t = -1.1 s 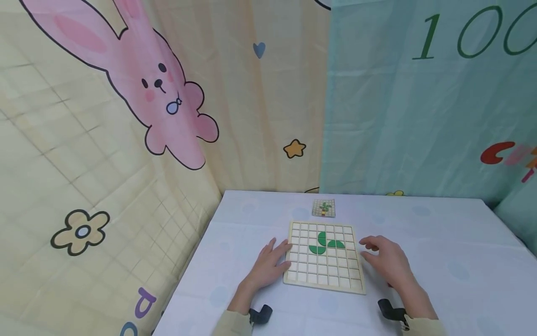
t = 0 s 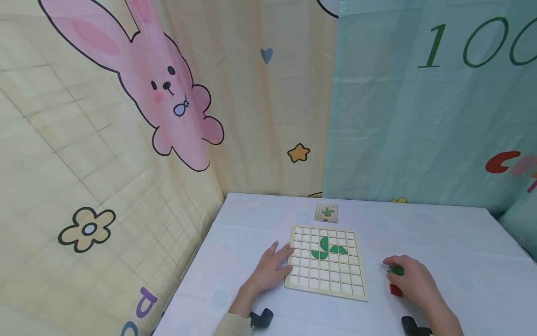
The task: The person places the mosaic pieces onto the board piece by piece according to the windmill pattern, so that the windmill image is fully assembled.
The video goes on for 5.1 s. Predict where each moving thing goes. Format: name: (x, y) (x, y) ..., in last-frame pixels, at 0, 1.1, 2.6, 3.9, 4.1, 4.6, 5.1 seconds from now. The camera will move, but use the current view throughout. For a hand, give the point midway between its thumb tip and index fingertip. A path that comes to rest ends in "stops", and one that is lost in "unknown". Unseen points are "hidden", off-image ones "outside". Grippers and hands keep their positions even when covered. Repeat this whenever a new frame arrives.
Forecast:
green quarter-circle mosaic piece: (397, 270) (393, 270) (384, 262) (360, 246) (356, 246) (347, 245) (336, 250)
right hand: (386, 272) (392, 273) (381, 265) (358, 248) (353, 247) (345, 245) (336, 252)

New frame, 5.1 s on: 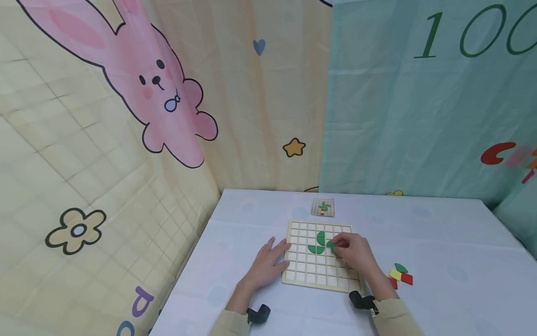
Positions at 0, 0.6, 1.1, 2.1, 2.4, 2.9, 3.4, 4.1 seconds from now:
right hand: (333, 247) (328, 251) (327, 253) (338, 248) (345, 247) (357, 247) (371, 251) (391, 258)

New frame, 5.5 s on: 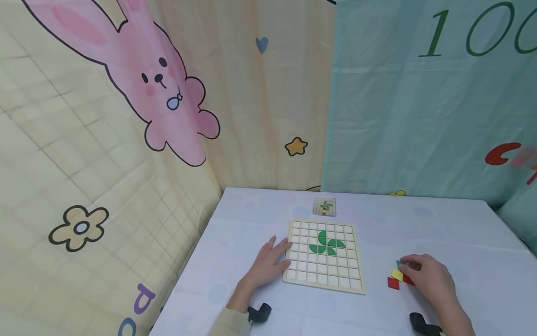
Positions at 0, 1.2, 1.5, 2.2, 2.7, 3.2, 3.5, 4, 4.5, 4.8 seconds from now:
green quarter-circle mosaic piece: (400, 264) (401, 264) (400, 264) (400, 260) (397, 258) (392, 257) (389, 254) (379, 252) (371, 249) (363, 250)
right hand: (401, 267) (402, 268) (401, 267) (401, 263) (398, 259) (391, 259) (386, 257) (377, 254) (367, 252) (360, 252)

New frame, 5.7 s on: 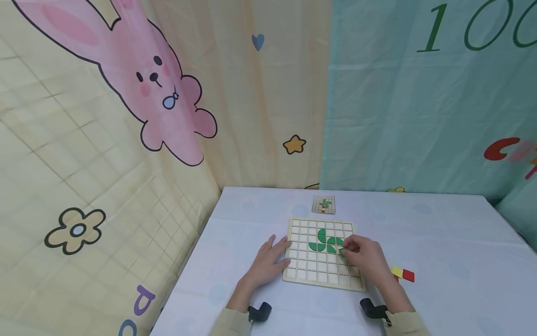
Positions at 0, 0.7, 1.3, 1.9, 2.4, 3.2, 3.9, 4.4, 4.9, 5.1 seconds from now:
green quarter-circle mosaic piece: (342, 251) (334, 255) stops
right hand: (341, 251) (333, 256) (331, 258) (329, 260) (329, 260) (335, 257) (349, 251) (361, 252) (378, 256) (384, 258)

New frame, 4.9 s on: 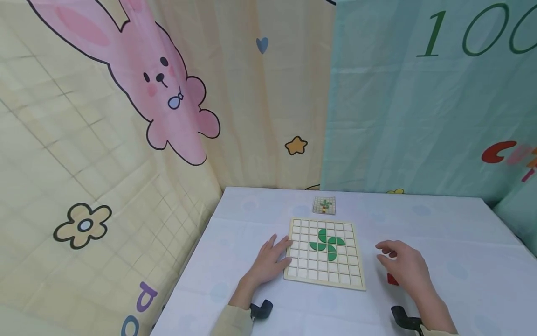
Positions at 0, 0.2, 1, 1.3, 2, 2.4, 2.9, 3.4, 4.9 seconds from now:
red square mosaic piece: (408, 274) (408, 274) (408, 273) (408, 273) (409, 273) (409, 273) (409, 269) (403, 260) (363, 249)
right hand: (378, 255) (384, 257) (405, 274) (406, 277) (406, 278) (409, 276) (410, 272) (403, 263) (363, 250)

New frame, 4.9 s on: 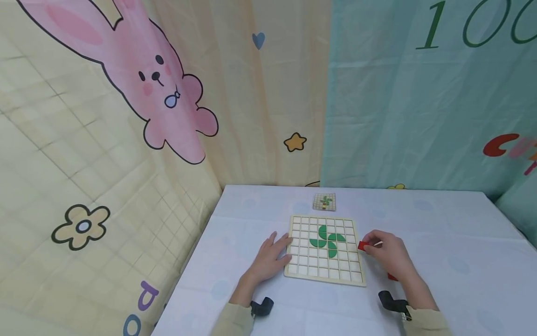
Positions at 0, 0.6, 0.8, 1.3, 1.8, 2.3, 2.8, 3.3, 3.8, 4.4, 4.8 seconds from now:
red square mosaic piece: (363, 245) (349, 243) (345, 244) (332, 248) (324, 251) stops
right hand: (363, 247) (350, 246) (345, 246) (331, 249) (323, 252) (322, 254) (323, 256) (333, 249) (346, 247) (364, 251) (378, 254)

